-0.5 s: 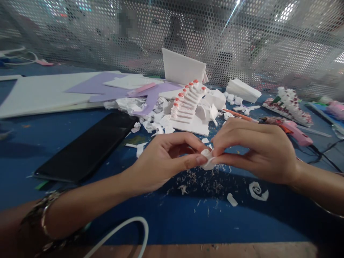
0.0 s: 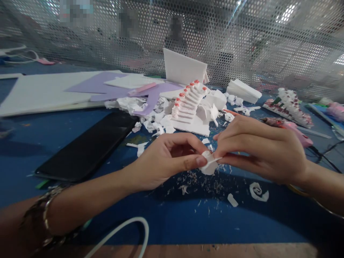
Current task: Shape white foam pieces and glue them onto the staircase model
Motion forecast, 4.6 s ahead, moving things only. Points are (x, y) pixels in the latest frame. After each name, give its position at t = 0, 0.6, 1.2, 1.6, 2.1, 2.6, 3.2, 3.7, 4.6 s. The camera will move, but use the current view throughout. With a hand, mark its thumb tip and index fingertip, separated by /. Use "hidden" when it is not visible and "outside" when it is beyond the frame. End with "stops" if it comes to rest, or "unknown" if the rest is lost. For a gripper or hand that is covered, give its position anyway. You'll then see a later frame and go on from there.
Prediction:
thin white foam strip: (209, 163) (207, 152) (207, 151) (207, 154) (206, 150) (206, 151) (201, 153) (204, 146) (205, 141)
left hand: (208, 163)/(208, 160) (203, 151)/(211, 149) (200, 154)/(212, 151) (199, 151)/(210, 147) (200, 148)/(205, 148) (203, 155)/(208, 150) (201, 140)/(204, 145) (203, 144)/(208, 151) (203, 144)/(206, 138)
right hand: (220, 161)/(217, 157) (213, 150)/(217, 152) (216, 156)/(217, 157) (214, 156)/(217, 156) (209, 151)/(213, 151) (209, 154)/(215, 154) (211, 138)/(213, 142) (219, 134)/(220, 138) (212, 144)/(208, 138)

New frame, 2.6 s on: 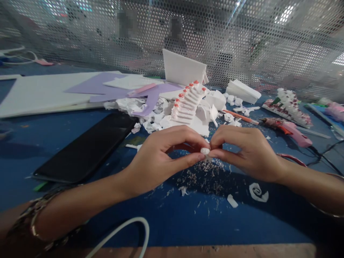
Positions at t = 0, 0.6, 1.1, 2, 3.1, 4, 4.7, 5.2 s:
thin white foam strip: (205, 153) (201, 154) (203, 147) (204, 142) (199, 153) (203, 149) stops
left hand: (202, 156)/(208, 151) (201, 141)/(204, 146) (203, 145)/(208, 152) (202, 145)/(206, 139) (199, 149)/(199, 147) (198, 150)/(204, 145) (200, 144)/(202, 140) (201, 146)/(204, 142)
right hand: (209, 155)/(214, 156) (211, 139)/(212, 143) (218, 135)/(219, 139) (211, 145)/(207, 139) (208, 152)/(206, 150) (210, 149)/(210, 148) (213, 152)/(208, 149) (214, 148)/(210, 151)

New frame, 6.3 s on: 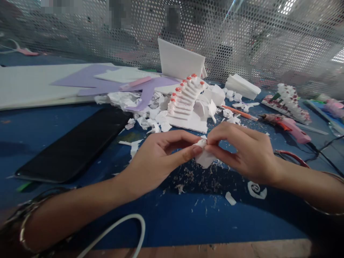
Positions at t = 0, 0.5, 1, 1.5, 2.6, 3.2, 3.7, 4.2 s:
thin white foam strip: (204, 154) (201, 150) (202, 149) (199, 148) (205, 160) (203, 161) (201, 151) (202, 152)
left hand: (203, 149)/(205, 145) (198, 141)/(200, 146) (198, 141)/(197, 145) (198, 143)/(197, 149) (203, 156)/(204, 158) (202, 154)/(200, 151) (201, 157)/(202, 149) (199, 148)/(203, 148)
right hand: (209, 148)/(208, 147) (209, 150)/(200, 144) (214, 149)/(203, 143) (210, 154)/(200, 148) (209, 160)/(213, 156) (207, 162)/(212, 160) (210, 151)/(213, 153) (211, 152)/(212, 152)

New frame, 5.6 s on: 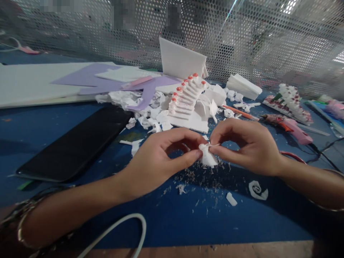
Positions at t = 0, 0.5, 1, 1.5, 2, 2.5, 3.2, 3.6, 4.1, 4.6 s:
thin white foam strip: (207, 155) (204, 154) (202, 152) (203, 151) (204, 149) (204, 150) (207, 155) (216, 171) (219, 177) (204, 179)
left hand: (201, 151)/(207, 147) (196, 152)/(199, 151) (199, 148)/(199, 147) (202, 146)/(207, 142) (200, 145)/(200, 140) (197, 145)/(200, 140) (205, 147)/(209, 144) (216, 171)/(222, 157) (221, 185)/(211, 168) (209, 177)/(197, 177)
right hand: (211, 149)/(214, 148) (211, 150)/(201, 145) (211, 150)/(199, 150) (210, 147)/(205, 145) (209, 146)/(209, 145) (212, 150)/(211, 147) (214, 154)/(218, 151) (223, 172)/(231, 164) (226, 169)/(227, 166) (223, 179)/(221, 178)

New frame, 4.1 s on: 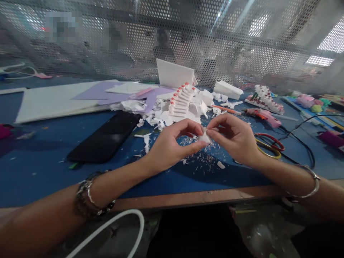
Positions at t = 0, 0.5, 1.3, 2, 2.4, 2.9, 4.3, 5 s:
thin white foam strip: (205, 138) (197, 143) (197, 131) (201, 131) (201, 131) (203, 134) (209, 138) (207, 137)
left hand: (206, 141)/(200, 134) (200, 141)/(193, 143) (192, 132)/(196, 119) (186, 120)/(179, 122) (176, 128)/(179, 124) (194, 137)/(196, 125) (198, 162)/(198, 162) (195, 157)/(193, 159)
right hand: (209, 132)/(209, 131) (209, 142)/(207, 139) (206, 139)/(201, 129) (214, 135)/(220, 144) (221, 133)/(231, 146) (220, 132)/(217, 137) (205, 164)/(202, 161) (202, 156)/(204, 157)

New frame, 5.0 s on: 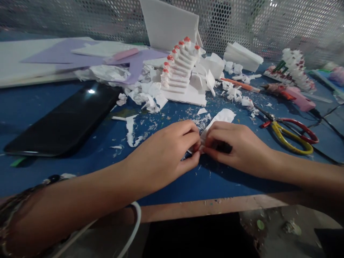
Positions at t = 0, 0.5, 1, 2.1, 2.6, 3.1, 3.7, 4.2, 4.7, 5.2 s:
thin white foam strip: (215, 123) (213, 126) (214, 124) (210, 122) (210, 121) (210, 122) (213, 118) (230, 116) (231, 122) (236, 126)
left hand: (197, 151)/(195, 153) (201, 159)/(199, 151) (194, 156)/(197, 151) (199, 151)/(198, 147) (198, 144)/(198, 144) (201, 150)/(201, 145) (209, 131)/(201, 131) (232, 107)/(227, 109) (228, 109)/(226, 113) (227, 111)/(228, 112)
right hand: (207, 150)/(210, 151) (208, 157)/(205, 154) (205, 155)/(206, 152) (209, 152)/(208, 151) (208, 146)/(208, 146) (212, 150)/(210, 150) (215, 129)/(212, 127) (238, 105)/(236, 97) (237, 111)/(229, 104) (240, 117)/(227, 111)

